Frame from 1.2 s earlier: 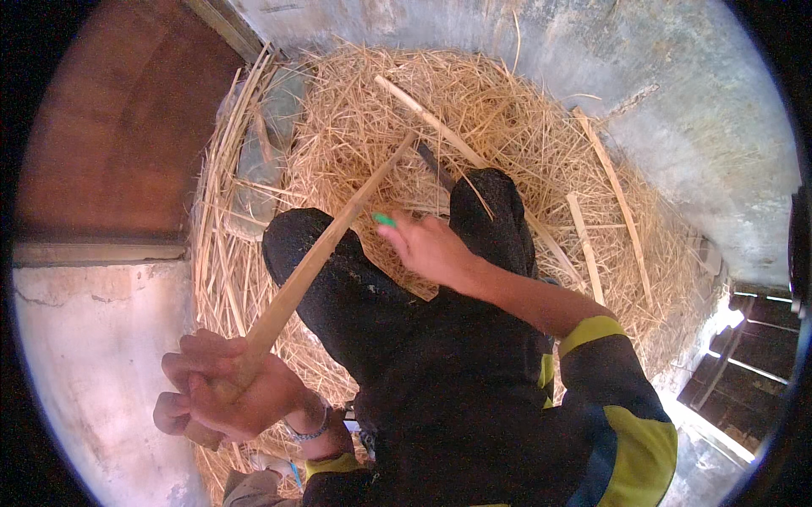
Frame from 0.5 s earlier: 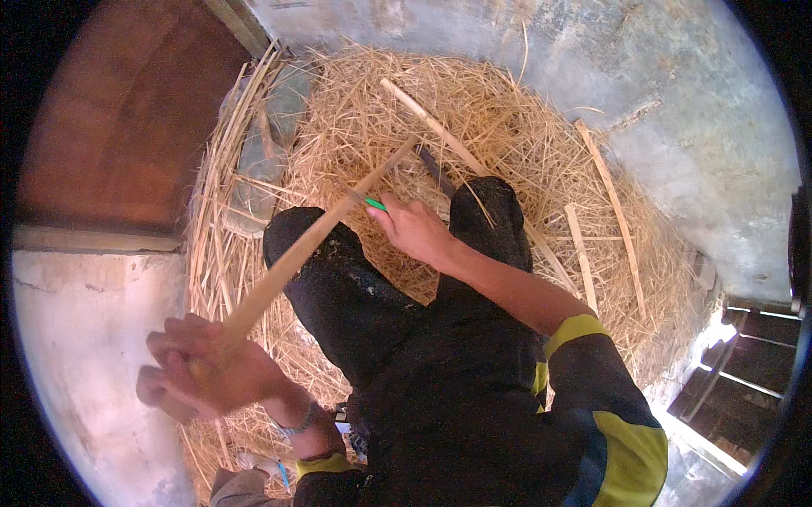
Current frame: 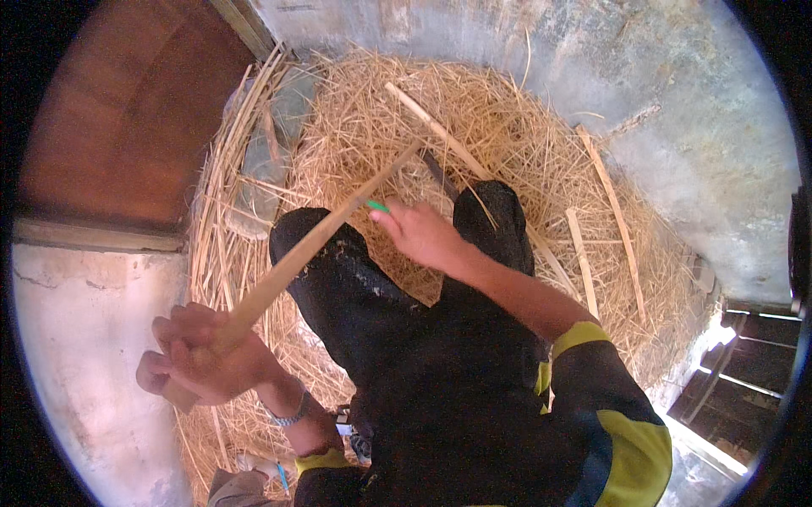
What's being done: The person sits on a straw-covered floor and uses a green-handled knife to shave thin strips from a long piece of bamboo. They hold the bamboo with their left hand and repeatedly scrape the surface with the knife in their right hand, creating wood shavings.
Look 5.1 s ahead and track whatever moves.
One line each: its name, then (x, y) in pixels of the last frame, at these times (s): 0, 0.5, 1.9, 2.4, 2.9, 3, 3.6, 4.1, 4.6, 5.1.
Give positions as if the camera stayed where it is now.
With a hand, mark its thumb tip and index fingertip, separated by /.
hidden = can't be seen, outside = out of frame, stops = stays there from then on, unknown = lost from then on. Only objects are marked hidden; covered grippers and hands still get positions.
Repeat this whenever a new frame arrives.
long bamboo strip: (308, 246) (289, 259) (313, 273) (319, 280) (328, 281) (327, 279) (348, 268) (319, 290) (327, 279) (321, 279)
green-handled knife: (376, 205) (375, 201) (376, 264) (409, 219) (380, 288) (409, 235) (416, 265) (363, 336) (366, 295) (368, 284)
left hand: (165, 340)/(161, 351) (156, 336)/(162, 341) (208, 383)/(198, 380) (209, 366)/(196, 375) (214, 381)/(209, 381) (226, 386)/(217, 385) (271, 411)/(250, 389) (211, 493)/(228, 418) (198, 470)/(221, 415) (194, 458)/(225, 422)
right hand: (379, 217)/(392, 213) (387, 214)/(396, 205) (387, 270)/(400, 258) (405, 236)/(417, 230) (386, 309)/(396, 291) (405, 251)/(421, 242) (418, 297)/(437, 284) (378, 351)/(399, 331) (376, 327)/(408, 312) (377, 319)/(407, 306)

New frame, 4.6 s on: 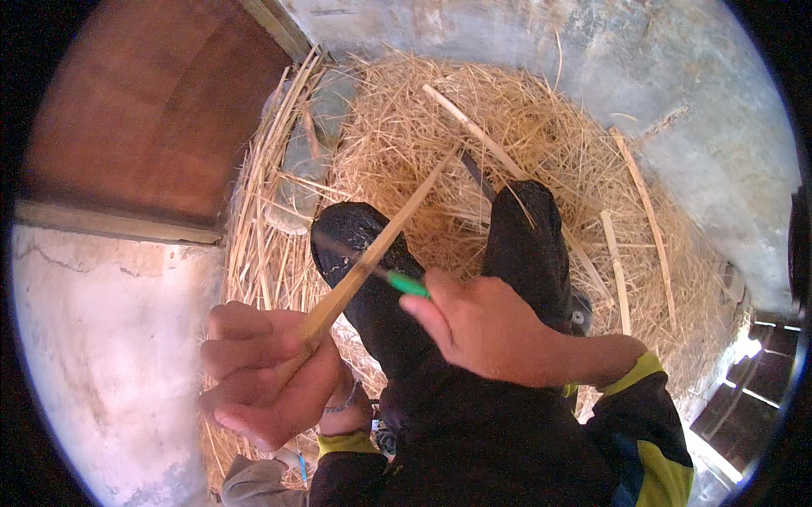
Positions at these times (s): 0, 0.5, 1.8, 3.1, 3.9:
long bamboo strip: (369, 259) (363, 261) (373, 238) stops
green-handled knife: (403, 283) (405, 273) (443, 210) (436, 188) (443, 194)
left hand: (223, 435)/(255, 383) (220, 426)/(257, 392) (187, 356)/(224, 342) (195, 375)/(239, 353) (203, 405)/(250, 365)
right hand: (412, 313)/(443, 301) (413, 308)/(443, 297) (435, 232)/(448, 233) (443, 201)/(451, 204) (446, 213)/(456, 208)

